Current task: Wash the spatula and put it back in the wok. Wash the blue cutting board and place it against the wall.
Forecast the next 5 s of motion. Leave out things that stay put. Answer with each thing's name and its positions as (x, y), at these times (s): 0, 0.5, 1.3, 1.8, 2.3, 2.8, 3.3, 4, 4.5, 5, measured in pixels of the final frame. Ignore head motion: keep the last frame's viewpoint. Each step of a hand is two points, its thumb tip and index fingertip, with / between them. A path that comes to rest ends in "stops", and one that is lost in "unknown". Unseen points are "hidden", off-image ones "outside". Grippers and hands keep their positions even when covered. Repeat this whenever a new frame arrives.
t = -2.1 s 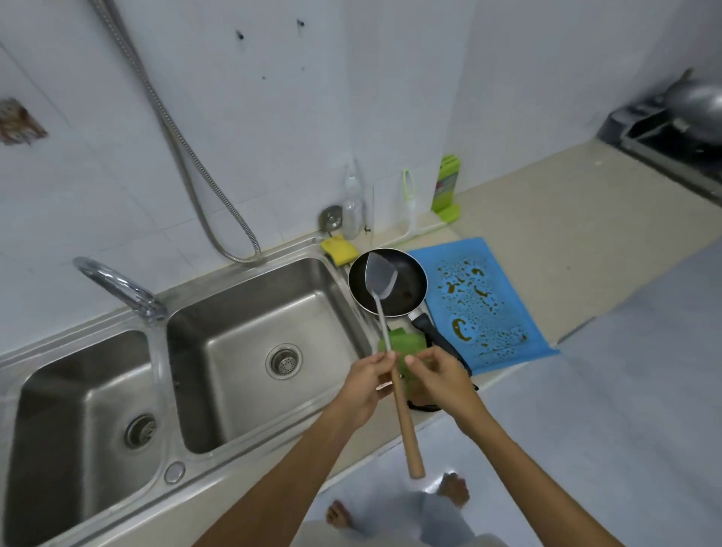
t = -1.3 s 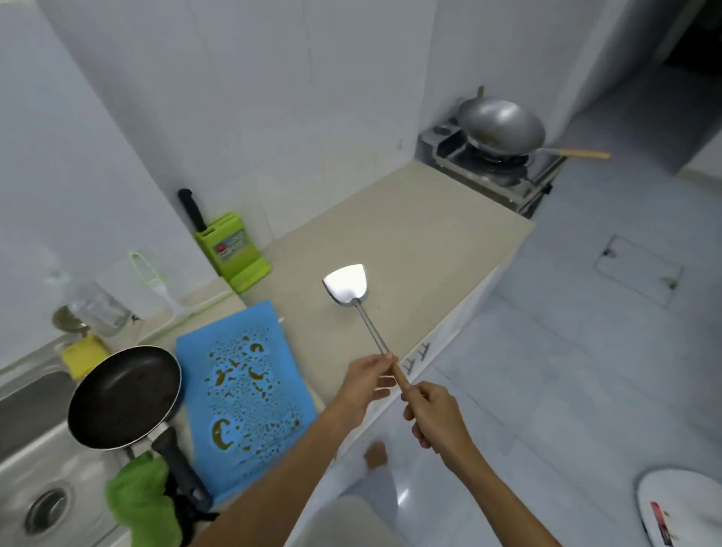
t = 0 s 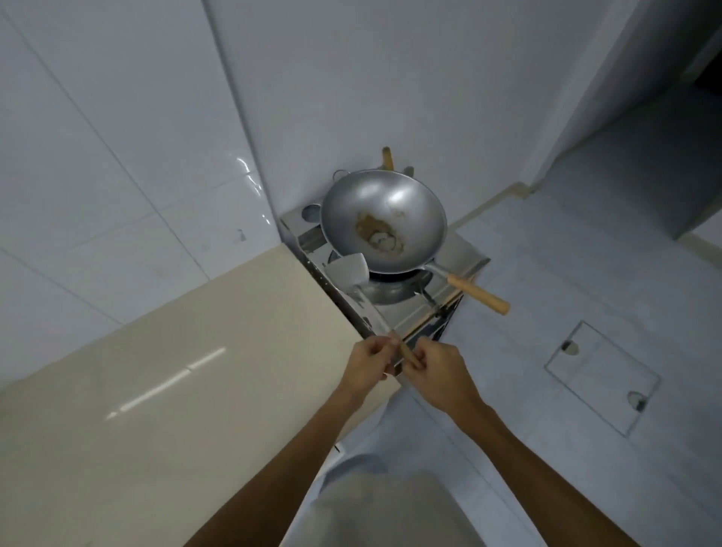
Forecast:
metal spatula with wooden handle: (380, 319) (415, 250) (419, 254) (419, 255) (404, 239) (404, 239) hidden hidden hidden hidden
left hand: (394, 340)/(398, 352) (411, 272)/(409, 277) (459, 279)/(444, 282) (467, 289)/(460, 291) (441, 273)/(420, 266) (336, 286)/(295, 280) (58, 498)/outside outside outside outside
right hand: (408, 363)/(424, 370) (437, 267)/(449, 268) (449, 261)/(457, 261) (458, 271)/(462, 268) (447, 249)/(439, 245) (344, 249)/(338, 243) (121, 382)/(140, 358) outside outside outside

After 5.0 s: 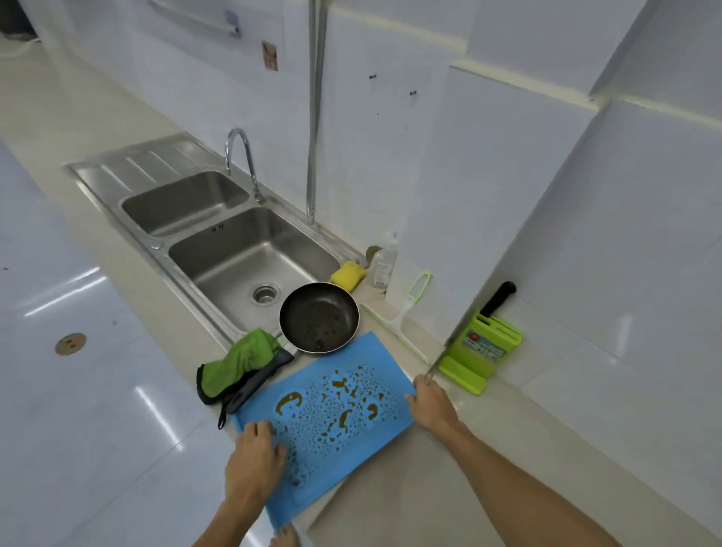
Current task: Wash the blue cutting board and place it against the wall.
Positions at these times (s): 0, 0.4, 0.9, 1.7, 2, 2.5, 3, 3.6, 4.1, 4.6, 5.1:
blue cutting board: (327, 420) (323, 420) (336, 447) (318, 407) (245, 355) (165, 311) (188, 269) (216, 246) (229, 247) (232, 253) (232, 253)
left hand: (280, 443)/(271, 435) (254, 450)/(244, 447) (252, 473)/(243, 460) (206, 419)/(206, 406) (120, 358)/(126, 346) (43, 282)/(50, 289) (106, 222)/(119, 243) (171, 202)/(178, 205) (189, 204)/(200, 207) (225, 180)/(234, 174) (243, 174)/(250, 173)
right hand: (409, 393)/(417, 388) (400, 385)/(409, 381) (422, 404)/(424, 410) (420, 385)/(416, 399) (342, 335)/(336, 350) (244, 297)/(237, 310) (253, 256)/(243, 264) (256, 252)/(253, 263) (256, 256)/(250, 263) stops

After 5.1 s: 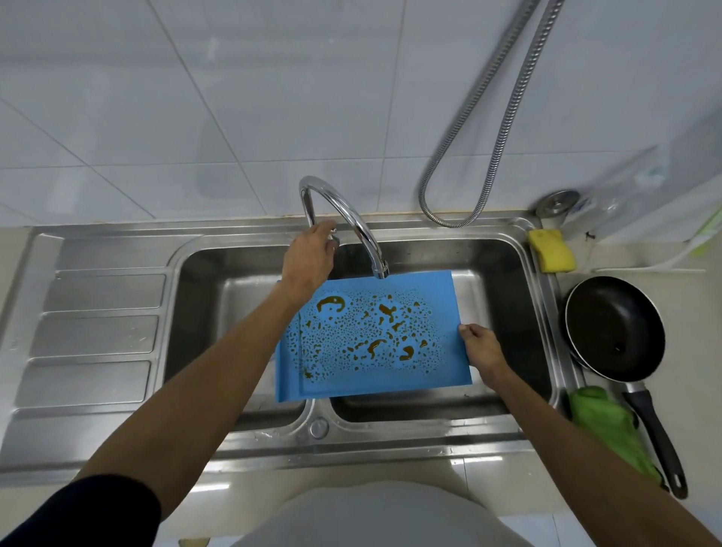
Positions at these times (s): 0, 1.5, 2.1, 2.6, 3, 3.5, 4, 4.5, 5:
yellow sponge: (551, 249) (551, 249) (551, 249) (551, 249) (551, 249) (551, 249) (541, 241) (458, 271) (364, 293)
left hand: (331, 239)/(334, 228) (322, 250)/(327, 239) (324, 238)/(329, 233) (330, 225)/(327, 228) (282, 291)/(266, 296) (282, 316)/(297, 339) stops
right hand: (462, 326)/(454, 336) (464, 321)/(456, 330) (463, 322)/(455, 332) (462, 324)/(454, 333) (462, 324)/(453, 333) (462, 318)/(456, 329) (531, 255)/(560, 239) (455, 277)/(468, 262) (360, 305)/(366, 286)

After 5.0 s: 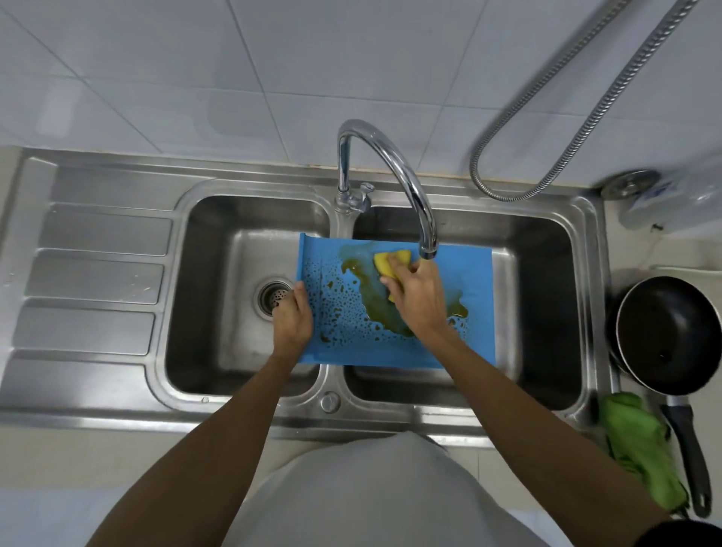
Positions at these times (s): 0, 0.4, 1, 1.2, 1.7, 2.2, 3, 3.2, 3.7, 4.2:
yellow sponge: (391, 265) (449, 257) (314, 261) (312, 260) (304, 269) (304, 294) (364, 306) (400, 315) (459, 347) (446, 355)
left hand: (298, 280)/(309, 304) (298, 280)/(311, 305) (290, 290)/(310, 296) (291, 291)/(308, 302) (285, 291)/(306, 298) (288, 288)/(305, 298) (291, 277)/(306, 309) stops
right hand: (387, 278)/(395, 257) (440, 272)/(442, 263) (321, 273)/(310, 263) (324, 269)/(310, 255) (315, 281)/(306, 270) (314, 306)/(305, 296) (381, 325)/(368, 309) (415, 336)/(402, 318) (459, 374)/(449, 350) (450, 376)/(439, 357)

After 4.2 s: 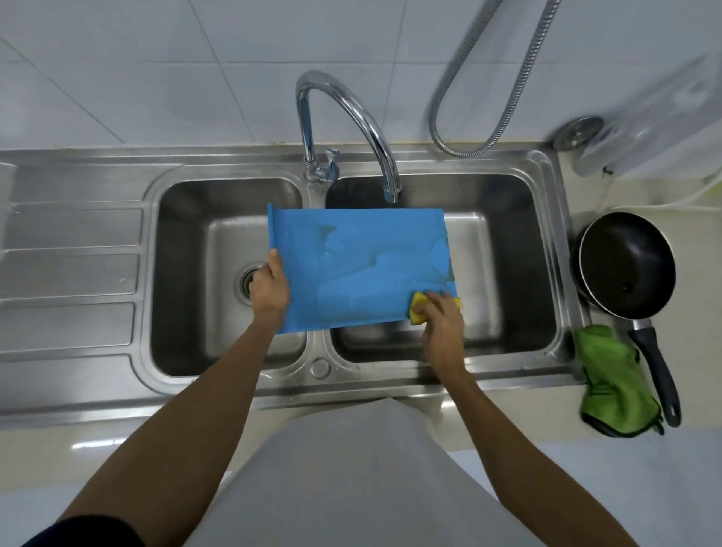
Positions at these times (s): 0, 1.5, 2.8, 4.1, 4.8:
blue cutting board: (361, 267) (362, 266) (362, 301) (269, 298) (346, 292)
yellow sponge: (426, 307) (420, 265) (470, 280) (403, 296) (447, 294)
left hand: (272, 250)/(288, 278) (270, 249)/(285, 276) (249, 277)/(262, 292) (147, 318)/(158, 313) (255, 286)/(259, 284)
right hand: (433, 329)/(421, 312) (424, 261)/(426, 264) (477, 286)/(466, 276) (390, 274)/(380, 274) (437, 268)/(433, 282)

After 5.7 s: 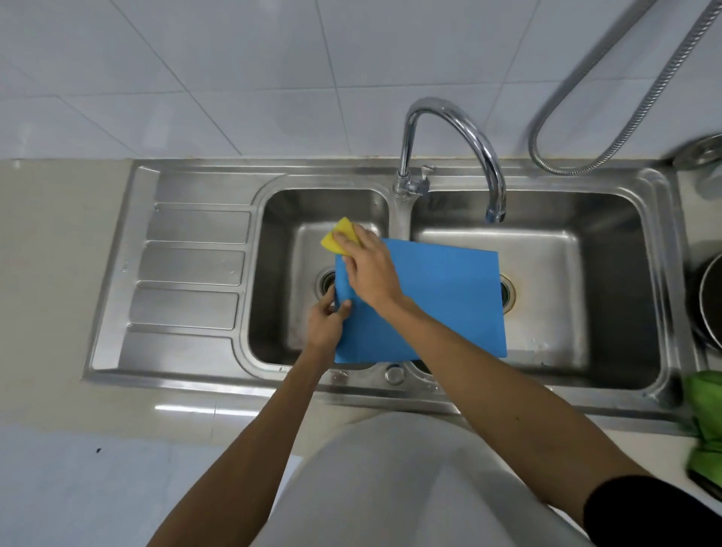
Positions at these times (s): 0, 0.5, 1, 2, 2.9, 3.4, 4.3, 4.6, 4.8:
blue cutting board: (422, 299) (414, 292) (404, 297) (385, 304) (404, 309) (477, 320) (516, 328) (516, 328) (508, 332)
yellow sponge: (341, 237) (377, 274) (356, 320) (384, 235) (547, 295) (705, 196) (706, 214) stops
left hand: (352, 302)/(346, 285) (352, 303)/(349, 277) (334, 298)/(330, 277) (313, 311)/(310, 289) (359, 309)/(347, 310) (417, 319)/(402, 319) (453, 330)/(429, 330) (439, 302)/(418, 312) (438, 228)/(412, 205)
right hand: (350, 258)/(339, 236) (395, 308)/(381, 271) (375, 342)/(348, 315) (393, 259)/(386, 229) (550, 313)/(554, 284) (703, 214)/(720, 209) (616, 280)/(590, 288) (623, 297)/(597, 304) (629, 306)/(603, 313)

